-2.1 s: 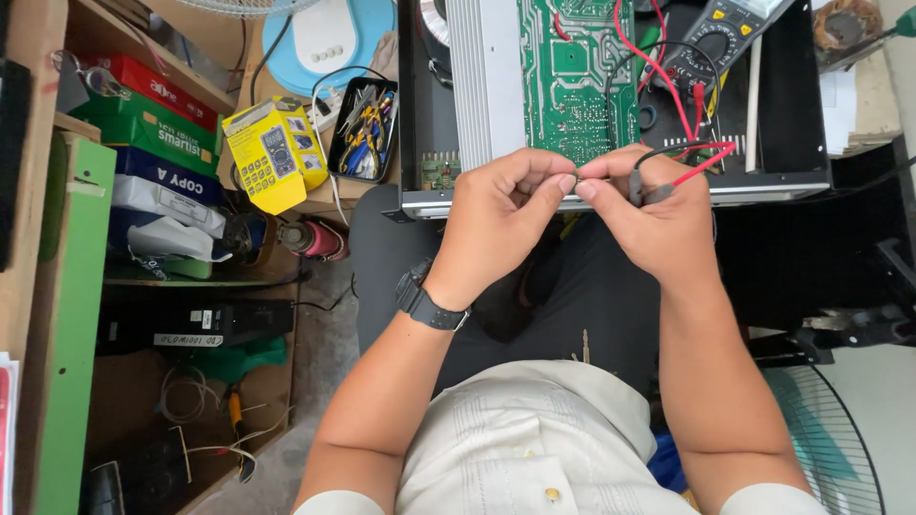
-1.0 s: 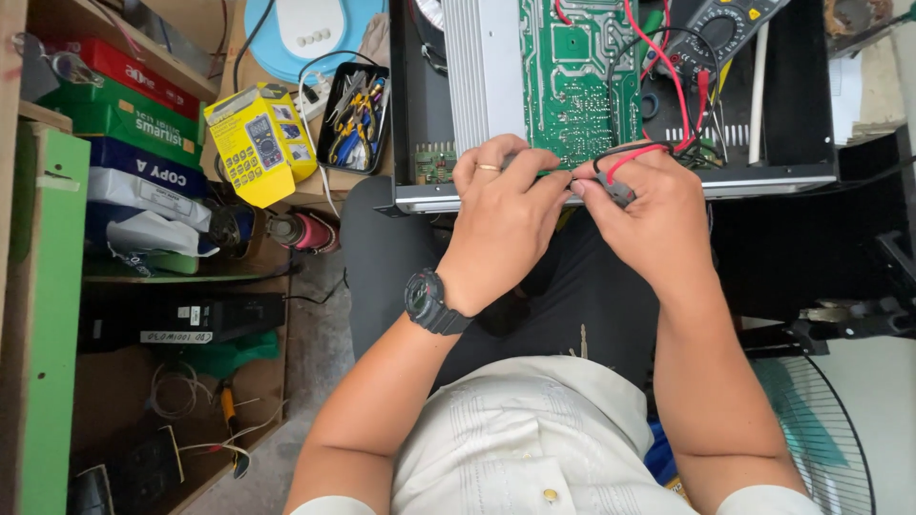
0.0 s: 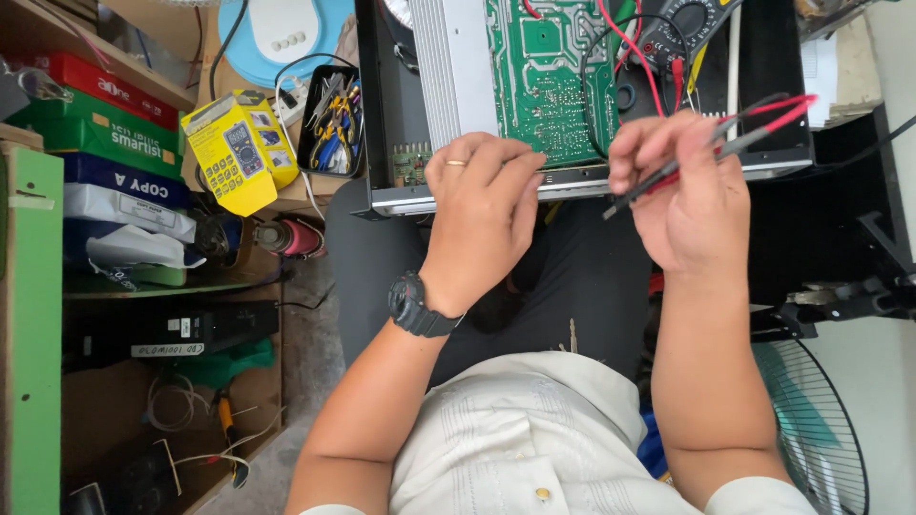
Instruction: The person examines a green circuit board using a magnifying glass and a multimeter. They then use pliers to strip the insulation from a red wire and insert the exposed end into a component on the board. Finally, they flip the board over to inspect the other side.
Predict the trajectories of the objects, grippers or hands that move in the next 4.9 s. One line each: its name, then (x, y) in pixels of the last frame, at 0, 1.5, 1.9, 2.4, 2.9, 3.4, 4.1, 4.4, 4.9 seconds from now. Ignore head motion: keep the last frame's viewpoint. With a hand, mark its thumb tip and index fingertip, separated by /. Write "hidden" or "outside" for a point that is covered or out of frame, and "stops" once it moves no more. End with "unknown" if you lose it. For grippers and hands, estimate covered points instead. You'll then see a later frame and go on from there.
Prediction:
red multimeter probe: (704, 157) (637, 178) (648, 191) (573, 191) (566, 189) (563, 191) (602, 169) (611, 200) (681, 167)
black multimeter probe: (661, 175) (529, 183) (532, 178) (530, 176) (519, 184) (517, 177) (517, 182) (514, 180) (521, 170)
left hand: (535, 174)/(541, 163) (543, 189)/(540, 171) (546, 189)/(543, 173) (544, 186)/(541, 172) (538, 188)/(534, 171) (540, 189)/(537, 169) (536, 187)/(537, 169) (535, 193)/(536, 180) (540, 189)/(525, 202)
right hand: (708, 127)/(646, 160) (601, 178)/(601, 166) (608, 185)/(600, 187) (565, 178)/(555, 174) (561, 183)/(556, 185) (557, 188)/(553, 190) (599, 186)/(577, 183) (612, 204)/(587, 198) (677, 170)/(673, 162)

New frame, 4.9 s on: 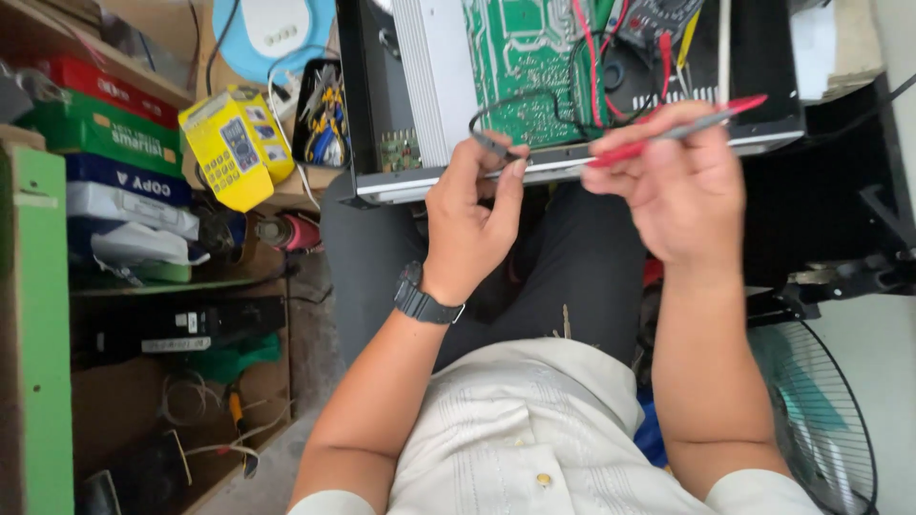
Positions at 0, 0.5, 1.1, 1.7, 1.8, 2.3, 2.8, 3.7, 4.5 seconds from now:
red multimeter probe: (658, 139) (611, 140) (607, 149) (608, 148) (609, 147) (605, 151) stops
black multimeter probe: (495, 147) (497, 160) (504, 169) (492, 184) (493, 188) (493, 181) stops
left hand: (515, 166)/(501, 179) (514, 164)/(514, 148) (519, 170)/(516, 156) (519, 169)/(511, 164) stops
right hand: (654, 142)/(650, 134) (588, 146)/(598, 137) (574, 149)/(585, 144) (575, 149)/(586, 144) (574, 149)/(586, 143) (575, 147)/(587, 145) (577, 146)/(587, 144) (572, 147)/(584, 142) (567, 148)/(578, 143)

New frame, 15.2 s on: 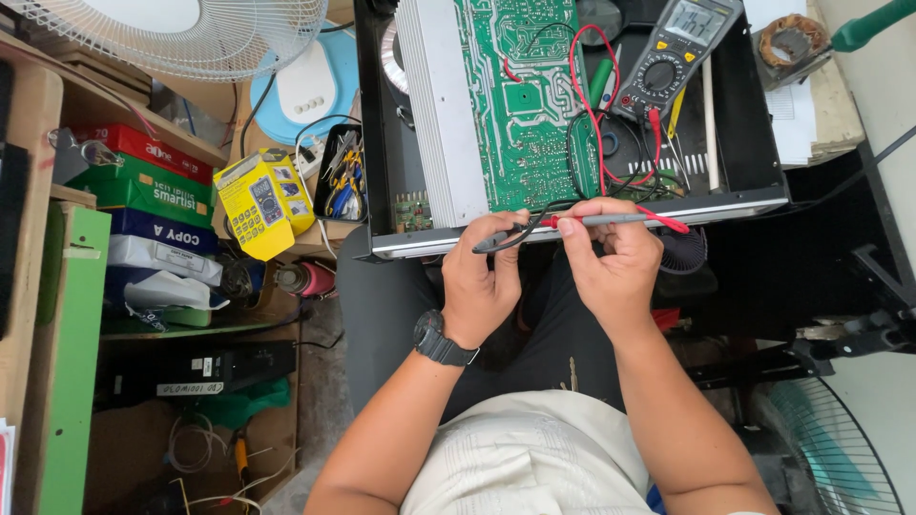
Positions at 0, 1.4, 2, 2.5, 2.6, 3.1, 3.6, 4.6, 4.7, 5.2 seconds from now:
red multimeter probe: (601, 219) (593, 236) (557, 227) (673, 261) (647, 302) (637, 315) hidden hidden hidden hidden
black multimeter probe: (492, 240) (493, 242) (510, 237) (635, 274) (622, 305) (623, 317) hidden hidden hidden hidden
small black transistor: hidden hidden hidden hidden hidden hidden (544, 247) (547, 243) (548, 245) (547, 266)
left hand: (516, 231)/(513, 226) (514, 233)/(513, 229) (524, 238)/(521, 220) (526, 237)/(528, 225) (525, 236)/(528, 225) (527, 237)/(524, 227) (539, 240)/(508, 221) (532, 252)/(532, 237) (530, 254)/(530, 238) (526, 263)/(531, 257)
right hand: (567, 219)/(577, 210) (571, 234)/(569, 225) (518, 240)/(514, 221) (636, 285)/(627, 278) (623, 322)/(618, 309) (630, 329)/(635, 299) (550, 253)/(553, 233) (554, 244)/(555, 231) (556, 246)/(557, 234) (554, 266)/(556, 254)

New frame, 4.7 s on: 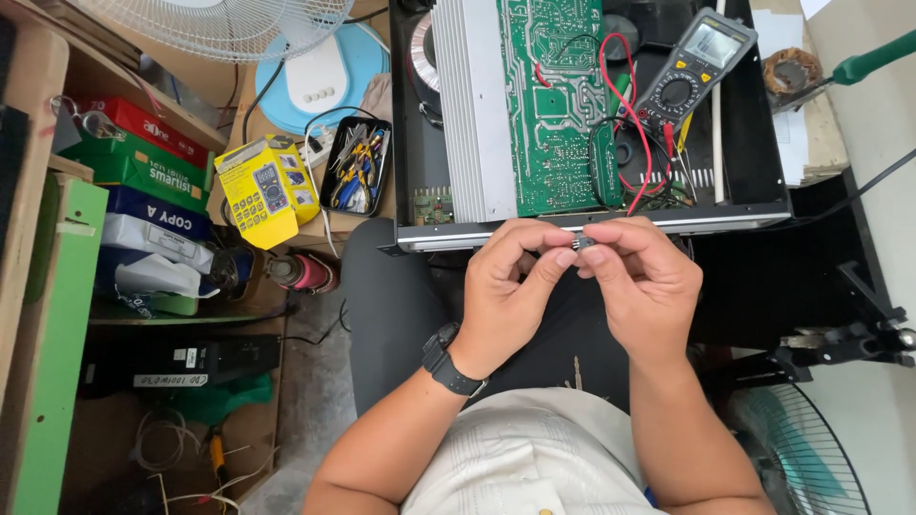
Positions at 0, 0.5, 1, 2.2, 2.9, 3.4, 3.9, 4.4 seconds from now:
small black transistor: (582, 242) (583, 261) (587, 263) (583, 255) hidden hidden hidden hidden
green circuit board with aluminium heatsink: (524, 104) (524, 104) (524, 104) (524, 104) (524, 104) (528, 92) (528, 88) (526, 62)
left hand: (567, 249)/(567, 234) (568, 257)/(573, 251) (571, 257)/(575, 255) (561, 251)/(569, 241) (479, 145)/(425, 105) (528, 116)/(432, 75) (522, 119)/(437, 72) (514, 111)/(430, 46)
right hand: (589, 243)/(590, 232) (586, 262)/(588, 251) (588, 266)/(588, 256) (588, 256)/(589, 246) (583, 134)/(582, 126) (566, 132)/(566, 122) (586, 136)/(585, 127) (603, 136)/(602, 128)

